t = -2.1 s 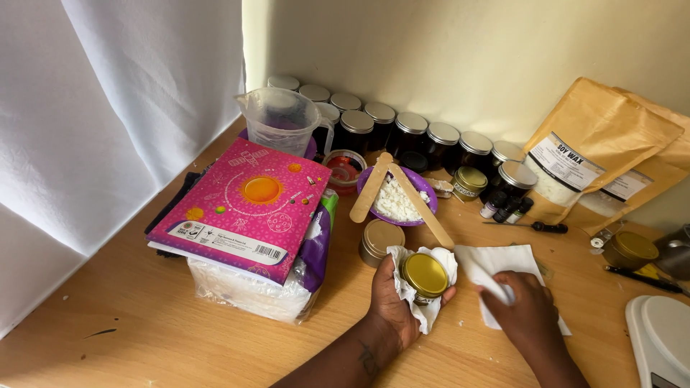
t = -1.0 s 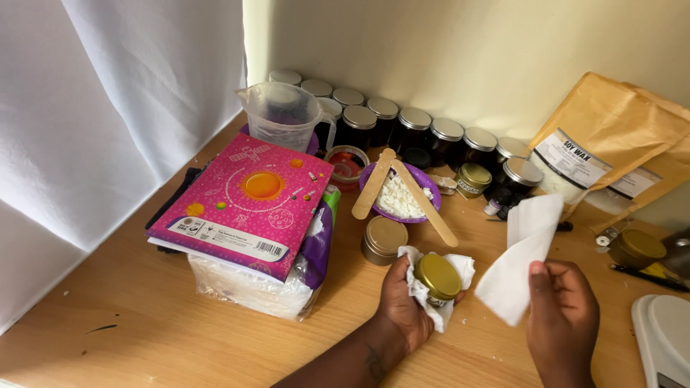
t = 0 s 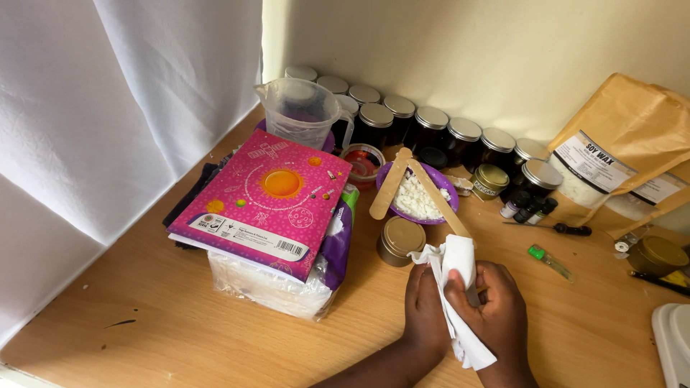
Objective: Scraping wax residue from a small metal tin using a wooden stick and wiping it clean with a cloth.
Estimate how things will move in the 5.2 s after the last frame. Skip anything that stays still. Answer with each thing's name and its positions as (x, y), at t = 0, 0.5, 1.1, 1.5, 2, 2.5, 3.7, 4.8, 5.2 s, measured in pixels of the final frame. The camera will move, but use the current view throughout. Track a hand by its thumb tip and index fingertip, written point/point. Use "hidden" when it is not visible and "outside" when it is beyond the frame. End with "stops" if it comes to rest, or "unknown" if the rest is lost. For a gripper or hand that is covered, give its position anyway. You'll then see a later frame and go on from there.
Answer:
gold lavender tin: hidden hidden (463, 289) hidden hidden hidden hidden (450, 272) (460, 265)
crumpled white wipe: (428, 259) (428, 261) (421, 265) (413, 261) (435, 298) (437, 256) (422, 258) (429, 255) (431, 259)
flat white wipe: (461, 296) (458, 302) (447, 296) (434, 289) (510, 301) (470, 284) (451, 273) (462, 287) (487, 286)
left hand: (431, 273)/(446, 273) (427, 272)/(446, 269) (427, 270)/(434, 282) (422, 266)/(426, 273) (433, 261)/(437, 269) (439, 267)/(450, 241) (431, 260)/(441, 269) (429, 269)/(445, 267) (424, 252)/(427, 265)
right hand: (453, 278)/(464, 285) (450, 277)/(464, 292) (438, 275)/(457, 293) (428, 271)/(438, 276) (531, 273)/(524, 266) (458, 271)/(466, 279) (439, 271)/(450, 279) (458, 284)/(462, 289) (480, 284)/(471, 269)

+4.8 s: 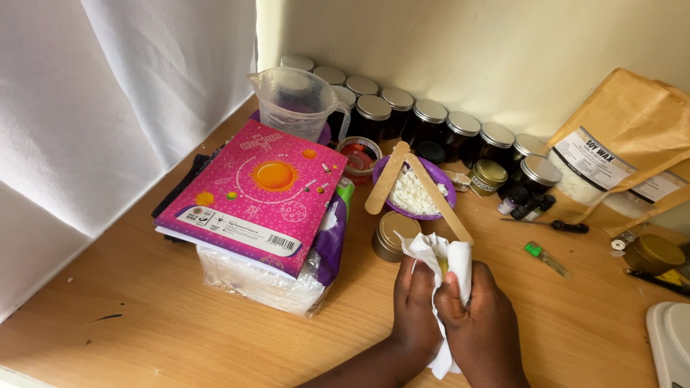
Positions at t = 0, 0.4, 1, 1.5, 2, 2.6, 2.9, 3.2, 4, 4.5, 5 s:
gold lavender tin: (443, 266) (454, 260) (478, 281) (499, 279) (471, 283) (446, 287) (449, 289) (462, 288) (461, 298) (461, 281) (460, 282)
crumpled white wipe: (423, 249) (425, 253) (445, 270) (436, 274) (441, 292) (448, 315) (413, 256) (422, 260) (429, 266) (417, 256) (417, 268)
flat white wipe: (455, 282) (481, 281) (516, 284) (526, 274) (437, 287) (540, 277) (557, 297) stops
left hand: (423, 264)/(439, 262) (417, 246)/(421, 259) (425, 252)/(441, 247) (403, 246)/(414, 258) (429, 248)/(463, 254) (416, 251)/(433, 259) (428, 256)/(438, 270) (441, 265)/(450, 276) (440, 273)/(446, 279) (447, 260)/(455, 268) (449, 252)/(459, 269)
right hand: (451, 278)/(456, 284) (473, 279)/(465, 264) (499, 296)/(520, 269) (488, 293)/(533, 273) (444, 316)/(433, 295) (526, 276)/(548, 262) (465, 283)/(460, 272) (458, 290)/(466, 282) (451, 298)/(459, 272) (460, 289)/(464, 259) (450, 294)/(467, 244)

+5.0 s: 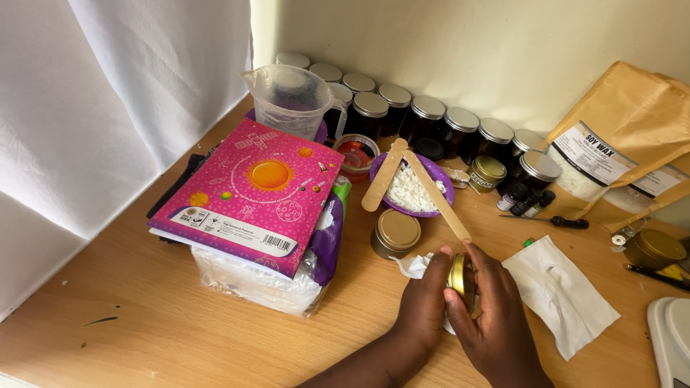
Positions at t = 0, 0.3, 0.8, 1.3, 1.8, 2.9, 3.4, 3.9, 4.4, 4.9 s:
gold lavender tin: (459, 279) (460, 276) (456, 276) (463, 280) (457, 274) (460, 278) (457, 277) (474, 290) (488, 294) (493, 296)
crumpled white wipe: (416, 266) (414, 266) (413, 267) (423, 260) (415, 260) (420, 259) (416, 257) (431, 284) (456, 300) (451, 285)
left hand: (448, 250)/(458, 267) (451, 261)/(452, 275) (445, 259)/(445, 278) (457, 258)/(462, 252) (438, 256)/(449, 261) (440, 256)/(448, 268) (437, 256)/(445, 257) (464, 284)/(457, 254) (490, 309)/(478, 262) (426, 227)/(459, 280)
right hand: (449, 292)/(466, 241) (461, 292)/(468, 248) (461, 291)/(462, 255) (472, 294)/(476, 249) (455, 288)/(465, 250) (459, 292)/(464, 262) (461, 295)/(465, 255) (529, 290)/(476, 262) (519, 296)/(469, 282) (537, 293)/(496, 258)

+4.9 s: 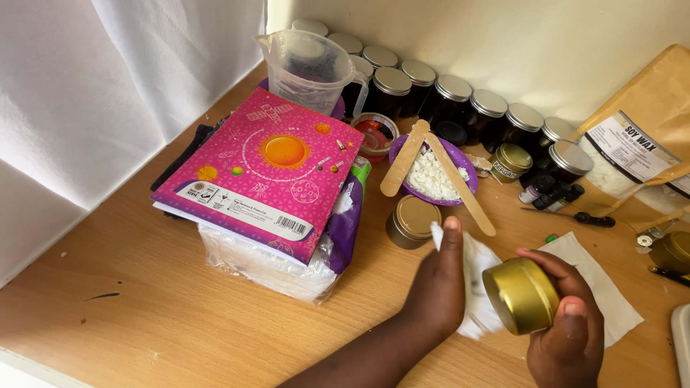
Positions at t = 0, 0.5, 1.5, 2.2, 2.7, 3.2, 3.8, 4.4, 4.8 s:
gold lavender tin: (521, 295) (493, 285) (492, 271) (485, 267) (480, 261) (494, 268) stops
crumpled white wipe: (474, 280) (456, 268) (453, 252) (446, 256) (445, 254) (457, 254) (457, 254) (458, 251) (456, 248)
black-handled screwdriver: (577, 217) (577, 217) (583, 225) (677, 299) (645, 312) (639, 340) (634, 347) (623, 354) (611, 356)
left hand: (452, 216)/(482, 275) (514, 269)/(522, 266) (528, 296)/(515, 261) (517, 285)/(509, 265) (513, 277)/(501, 262) (522, 292)/(525, 277) (523, 299)/(528, 274) (525, 303)/(528, 279) (527, 303)/(524, 272)
right hand: (577, 297)/(525, 254) (535, 266)/(515, 253) (578, 226)/(570, 222) outside/(673, 227) (617, 287)/(630, 303) (619, 311)/(575, 297) (619, 323)/(580, 306) (602, 322)/(558, 307) (587, 318)/(545, 305)

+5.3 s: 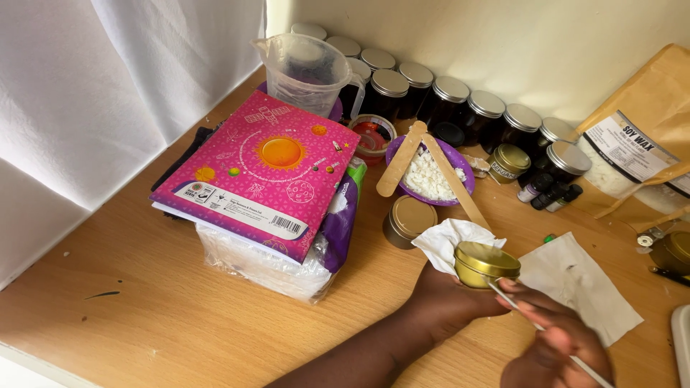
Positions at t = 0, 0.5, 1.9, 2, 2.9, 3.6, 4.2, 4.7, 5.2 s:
gold lavender tin: (485, 266) (492, 273) (495, 271) (495, 271) (499, 269) (491, 279) (476, 287) stops
crumpled white wipe: (448, 244) (454, 245) (457, 241) (457, 241) (491, 238) (533, 268) (521, 272) stops
black-handled screwdriver: (571, 357) (626, 356) (603, 364) (594, 365) (624, 352) (626, 359) (626, 358) (613, 358) (604, 356)
left hand: (518, 302)/(505, 264) (515, 309)/(526, 276) (518, 315)/(519, 281) (518, 315)/(520, 268) (506, 285)/(527, 250) (465, 270)/(529, 273) (447, 259)/(517, 278) (462, 260)/(523, 279) (464, 261)/(522, 279)
right hand: (556, 335)/(519, 311) (635, 335)/(577, 314) (589, 331)/(545, 311) (579, 327)/(536, 311) (639, 342)/(578, 311) (643, 356)/(586, 321) (638, 346)/(575, 317) (623, 348)/(565, 320) (613, 360)/(567, 330)

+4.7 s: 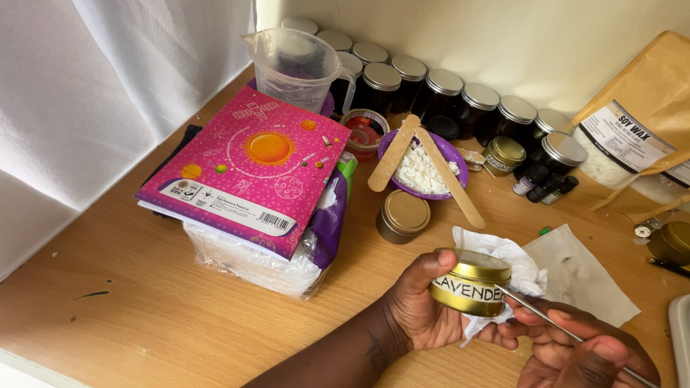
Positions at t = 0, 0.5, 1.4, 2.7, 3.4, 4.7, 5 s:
gold lavender tin: (471, 283) (471, 283) (475, 282) (476, 273) (476, 258) (449, 274) (447, 254)
crumpled white wipe: (517, 269) (515, 266) (512, 261) (498, 246) (512, 265) (493, 293) (484, 278)
black-handled screwdriver: (604, 355) (597, 351) (585, 352) (572, 353) (594, 357) (616, 358) (636, 348)
left hand: (453, 256)/(514, 275) (455, 257)/(514, 274) (472, 264)/(515, 275) (440, 227)/(505, 254) (459, 226)/(500, 245) (433, 221)/(482, 239) (427, 213)/(459, 226)
right hand: (614, 344)/(557, 316) (606, 356)/(560, 325) (593, 345)/(544, 312) (579, 345)/(536, 311) (581, 328)/(541, 302) (584, 322)/(545, 307) (623, 320)/(578, 295)

